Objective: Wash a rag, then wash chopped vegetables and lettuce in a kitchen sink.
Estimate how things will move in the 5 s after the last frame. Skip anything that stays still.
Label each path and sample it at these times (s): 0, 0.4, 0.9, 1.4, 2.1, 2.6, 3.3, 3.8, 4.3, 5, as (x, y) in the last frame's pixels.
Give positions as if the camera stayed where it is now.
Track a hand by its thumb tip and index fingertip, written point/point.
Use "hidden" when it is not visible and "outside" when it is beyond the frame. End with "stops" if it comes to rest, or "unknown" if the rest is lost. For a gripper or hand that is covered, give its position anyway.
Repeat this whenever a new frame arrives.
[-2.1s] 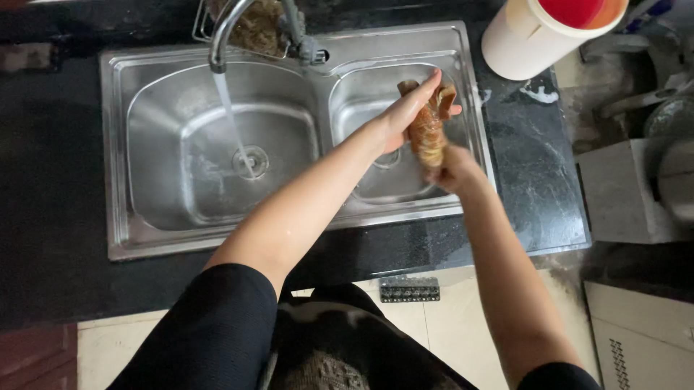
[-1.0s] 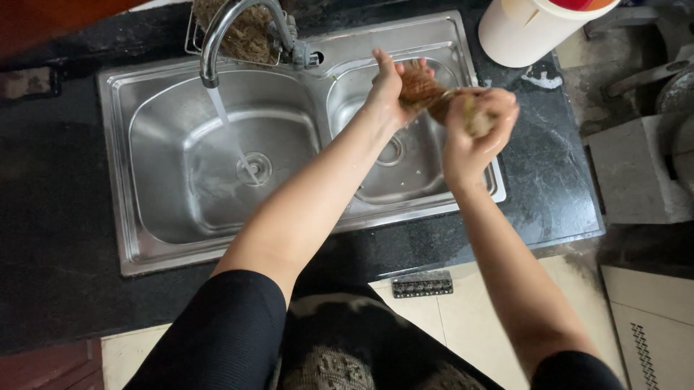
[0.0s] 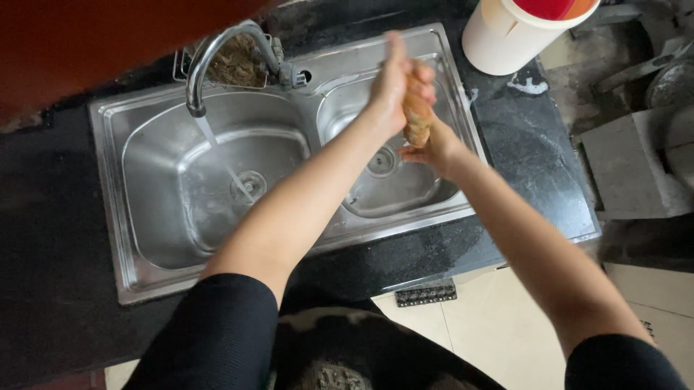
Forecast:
orange patterned rag: (419, 113) (397, 105) (396, 119) (416, 96) (428, 128) (418, 156) (407, 203) (481, 271) (593, 339) outside
left hand: (408, 34)/(425, 81) (350, 74)/(385, 75) (382, 83)/(406, 83) (354, 21)/(370, 58) (514, 204)/(464, 190) (447, 200)/(437, 193) (383, 190)/(368, 161) (455, 242)/(447, 235) (613, 318)/(583, 278) outside
right hand: (410, 112)/(394, 124) (412, 127)/(425, 106) (404, 176)/(400, 178) (472, 84)/(477, 84) (375, 106)/(391, 105) (389, 124)/(381, 113) (456, 216)/(430, 198) (511, 318)/(527, 261) (618, 337)/(621, 333) outside

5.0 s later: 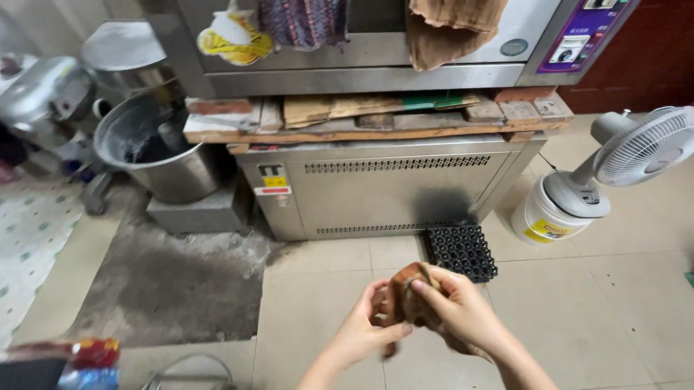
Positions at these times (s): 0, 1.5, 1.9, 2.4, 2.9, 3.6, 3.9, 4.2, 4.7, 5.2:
orange patterned rag: (418, 303) (368, 25) (378, 39) (380, 54) (352, 51) hidden hidden hidden hidden hidden
left hand: (405, 327)/(396, 279) (355, 63)/(351, 24) (353, 51)/(339, 0) (374, 25)/(363, 19) outside outside outside outside outside outside
right hand: (420, 283)/(409, 280) (392, 25)/outside (408, 33)/(433, 4) (401, 34)/(407, 14) outside (280, 224)/(273, 217) (195, 303)/(184, 300) outside outside unknown

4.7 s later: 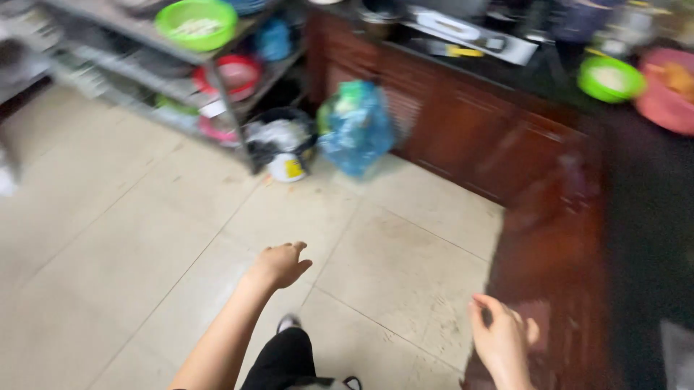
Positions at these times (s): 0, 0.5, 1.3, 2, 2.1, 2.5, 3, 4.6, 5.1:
green bowl of quail eggs: (196, 24) (196, 24) (196, 24) outside outside outside outside hidden hidden
blue colander of lettuce: hidden outside outside outside outside outside outside outside (427, 83)
large dark blue colander: hidden outside outside outside outside outside outside (296, 36) (372, 60)
shredded cabbage, carrot and herbs: hidden hidden hidden hidden hidden outside outside (296, 35) (370, 60)
left hand: (308, 264)/(301, 247) (241, 234)/(225, 231) (210, 91)/(202, 92) (234, 57)/(233, 60) (229, 61)/(228, 62) (154, 34)/(159, 40) (143, 17)/(147, 26) (259, 65)/(267, 69) unknown
right hand: (472, 305)/(476, 298) (350, 181)/(351, 176) (300, 74)/(303, 70) (295, 51)/(300, 50) (293, 47)/(299, 49) (288, 45)/(296, 47) (293, 9)/(291, 17) (370, 46)/(366, 48) (396, 138)/(397, 138)

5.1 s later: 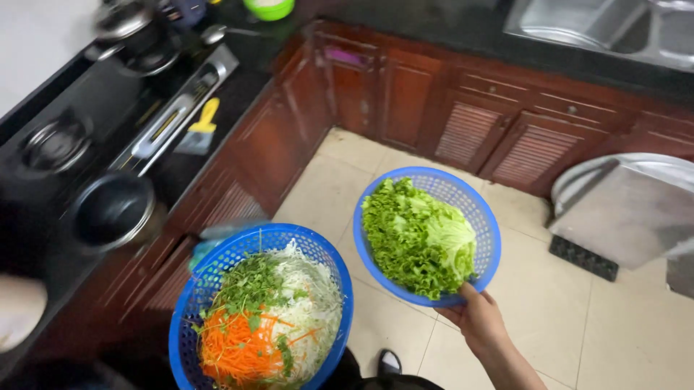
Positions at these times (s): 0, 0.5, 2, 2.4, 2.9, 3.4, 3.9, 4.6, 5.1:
blue colander of lettuce: (426, 236) (560, 253) (648, 303) outside (687, 300) (469, 102) (354, 98) (364, 87) (364, 87)
large dark blue colander: (296, 323) (336, 207) (447, 130) (458, 124) (469, 130) (567, 121) (482, 117) (483, 142) (585, 115)
shredded cabbage, carrot and herbs: (293, 327) (339, 207) (445, 130) (460, 128) (471, 135) (561, 118) (478, 118) (481, 142) (661, 101)
right hand: (464, 284)/(451, 281) (549, 322)/(544, 319) (608, 358)/(602, 354) (687, 377)/(682, 374) (663, 374)/(653, 372) (516, 142)/(515, 131) (478, 190)/(485, 170) (494, 202)/(505, 182) (639, 155)/(642, 156)

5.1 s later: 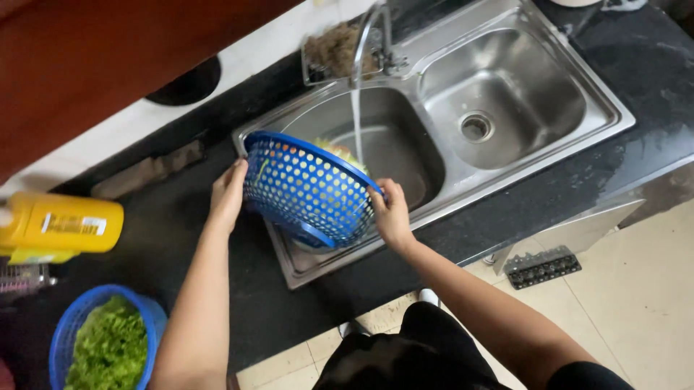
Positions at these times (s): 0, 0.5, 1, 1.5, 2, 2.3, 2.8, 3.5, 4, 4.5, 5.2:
large dark blue colander: (311, 192) (314, 158) (326, 157) (331, 181) (380, 236) (407, 241) (529, 186) (526, 104) stops
shredded cabbage, carrot and herbs: (338, 155) (368, 173) (368, 173) (368, 173) (368, 173) (368, 173) (368, 173) (368, 173) (368, 173) (369, 188) (378, 184)
left hand: (241, 163)/(249, 160) (240, 118)/(239, 105) (260, 128)/(263, 134) (254, 171)/(260, 169) (270, 240)/(279, 226) (334, 239)/(329, 224) (302, 202)/(284, 194) (366, 245)/(343, 224) (360, 213)/(362, 236) (396, 147)/(388, 149) (380, 137)/(372, 135)
right hand: (371, 190)/(374, 187) (391, 186)/(389, 188) (394, 163)/(392, 173) (384, 165)/(388, 175) (445, 233)/(444, 229) (478, 240)/(473, 235) (586, 222)/(579, 218) (520, 182)/(521, 164) (477, 222)/(472, 217) (458, 236)/(455, 233) (463, 232)/(460, 226)

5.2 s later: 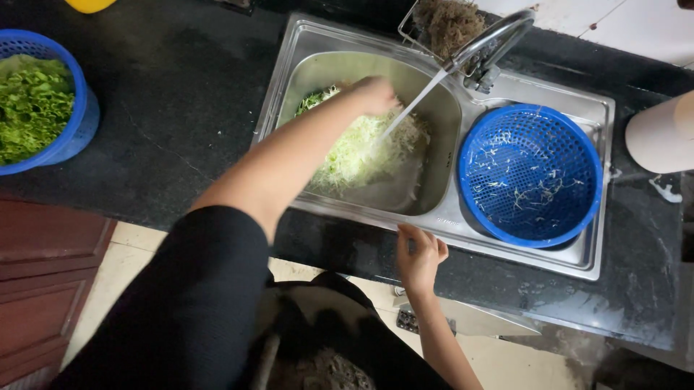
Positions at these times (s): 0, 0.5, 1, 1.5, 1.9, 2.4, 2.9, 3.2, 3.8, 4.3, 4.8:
shredded cabbage, carrot and herbs: (358, 143) (336, 128) (336, 128) (358, 138) (362, 134) (345, 125) (328, 124) (322, 123) (357, 127) (332, 125) (335, 123)
left hand: (392, 100)/(386, 94) (262, 165)/(259, 141) (258, 173)/(247, 138) (252, 171)/(247, 141) (255, 174)/(249, 146) (257, 173)/(252, 149) (258, 171)/(254, 147) stops
right hand: (399, 234)/(401, 227) (393, 215)/(393, 210) (400, 161)/(405, 160) (364, 90)/(350, 92) (349, 166)/(336, 154) (373, 116)/(387, 119) (360, 103)/(369, 107) (360, 100)/(363, 102) (387, 156)/(402, 158) (358, 115)/(386, 116) (384, 81)/(390, 84)

